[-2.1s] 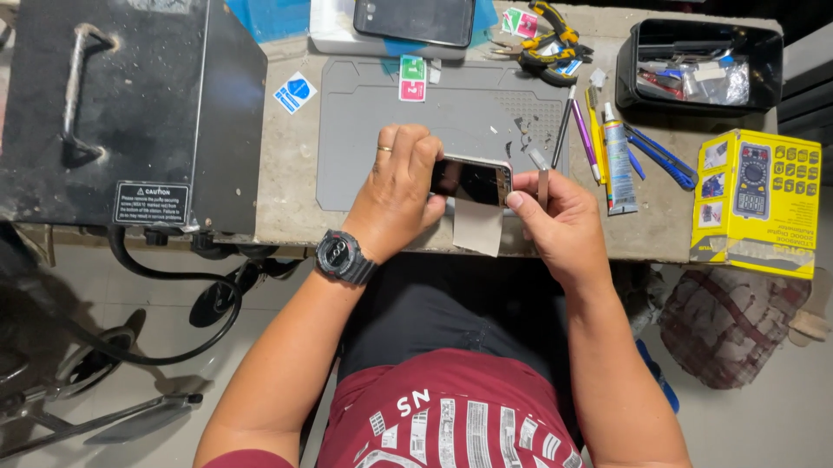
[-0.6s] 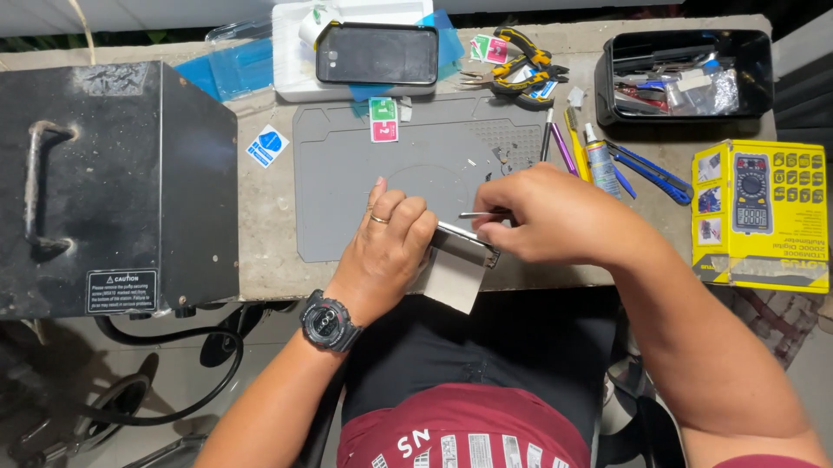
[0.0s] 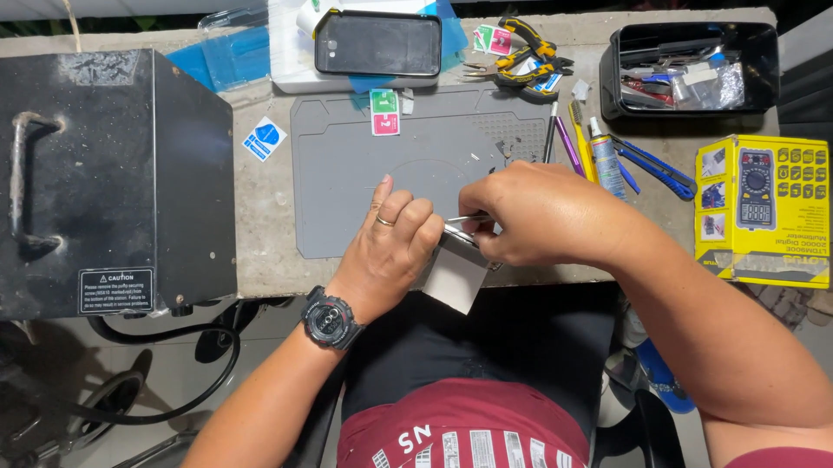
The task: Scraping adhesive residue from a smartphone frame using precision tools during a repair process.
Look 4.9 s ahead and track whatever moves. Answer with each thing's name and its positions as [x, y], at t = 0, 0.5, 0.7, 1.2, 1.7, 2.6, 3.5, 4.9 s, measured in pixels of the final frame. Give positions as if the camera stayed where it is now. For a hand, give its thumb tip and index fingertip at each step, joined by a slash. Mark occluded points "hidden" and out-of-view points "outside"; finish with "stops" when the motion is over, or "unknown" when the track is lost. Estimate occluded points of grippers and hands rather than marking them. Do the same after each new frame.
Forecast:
gold smartphone: [449, 238] [455, 231] [455, 233] [454, 240] [446, 251] [421, 247] [401, 241] [400, 201]
thin white card: [454, 279] [460, 278] [459, 277] [456, 283] [457, 284] [449, 287] [432, 285] [462, 225]
slim metal scraping tool: [470, 218] [461, 200] [462, 200] hidden hidden [513, 266] [493, 264] hidden
left hand: [423, 231]/[434, 229] [425, 231]/[442, 224] [425, 229]/[443, 221] [428, 223]/[441, 223] [425, 234]/[425, 243] [415, 238]/[382, 244] [419, 239]/[366, 235] [432, 236]/[364, 203]
right hand: [484, 241]/[481, 236] [473, 223]/[481, 225] [474, 223]/[482, 224] [487, 212]/[480, 205] [502, 274]/[487, 259] [484, 270]/[472, 252] [460, 267]/[449, 251] [456, 218]/[454, 226]

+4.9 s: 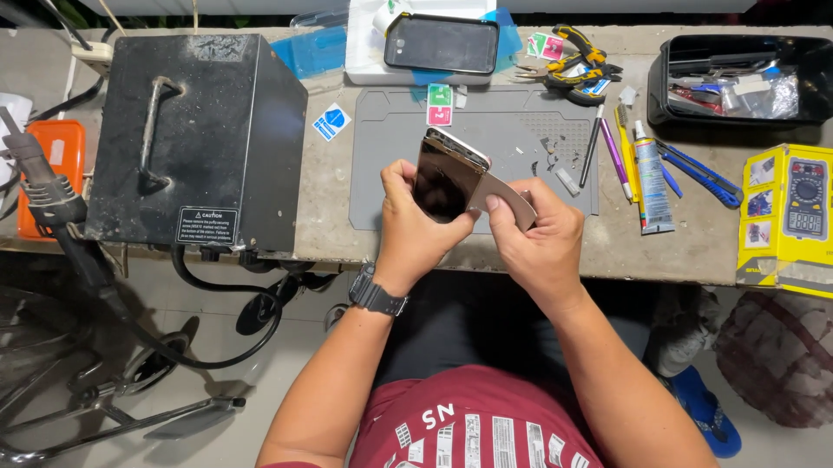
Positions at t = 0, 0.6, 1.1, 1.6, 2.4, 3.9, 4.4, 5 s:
gold smartphone: [446, 179] [434, 177] [463, 207] [471, 214] [458, 170] [413, 208] [418, 200] [405, 187]
thin white card: [502, 202] [525, 179] [515, 181] [515, 181] [515, 181] [515, 181] [515, 181] [496, 186]
slim metal scraping tool: hidden hidden [550, 174] [533, 189] [513, 208] [503, 210] [511, 226] [559, 232]
left hand: [472, 215]/[414, 179] [471, 211]/[414, 179] [439, 184]/[453, 185] [462, 175]/[486, 180] [481, 198]/[425, 152] [407, 239]/[405, 177] [412, 233]/[410, 172] [417, 196]/[391, 159]
right hand: [497, 195]/[495, 201] [521, 185]/[536, 173] [523, 170]/[507, 165] [492, 211]/[493, 213] [487, 206]/[482, 193] [519, 207]/[499, 201] [525, 211]/[522, 209] [522, 174]/[515, 157]

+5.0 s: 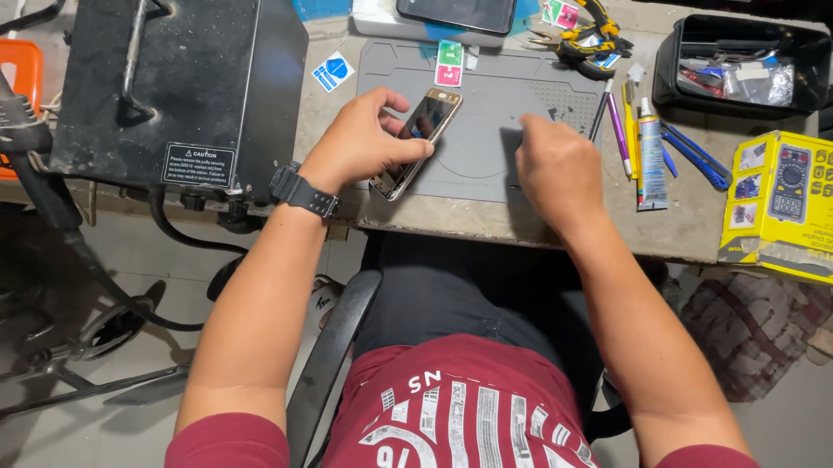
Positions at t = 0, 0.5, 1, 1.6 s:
gold smartphone: [415, 143] [428, 133] [436, 134] [443, 139]
thin white card: [510, 148] [494, 150] [496, 147] [495, 161]
left hand: [429, 152]/[401, 114] [448, 158]/[406, 113] [454, 166]/[410, 114] [454, 172]/[419, 116]
right hand: [532, 140]/[527, 122] [499, 153]/[521, 138] [498, 150]/[524, 139] [478, 159]/[489, 152]

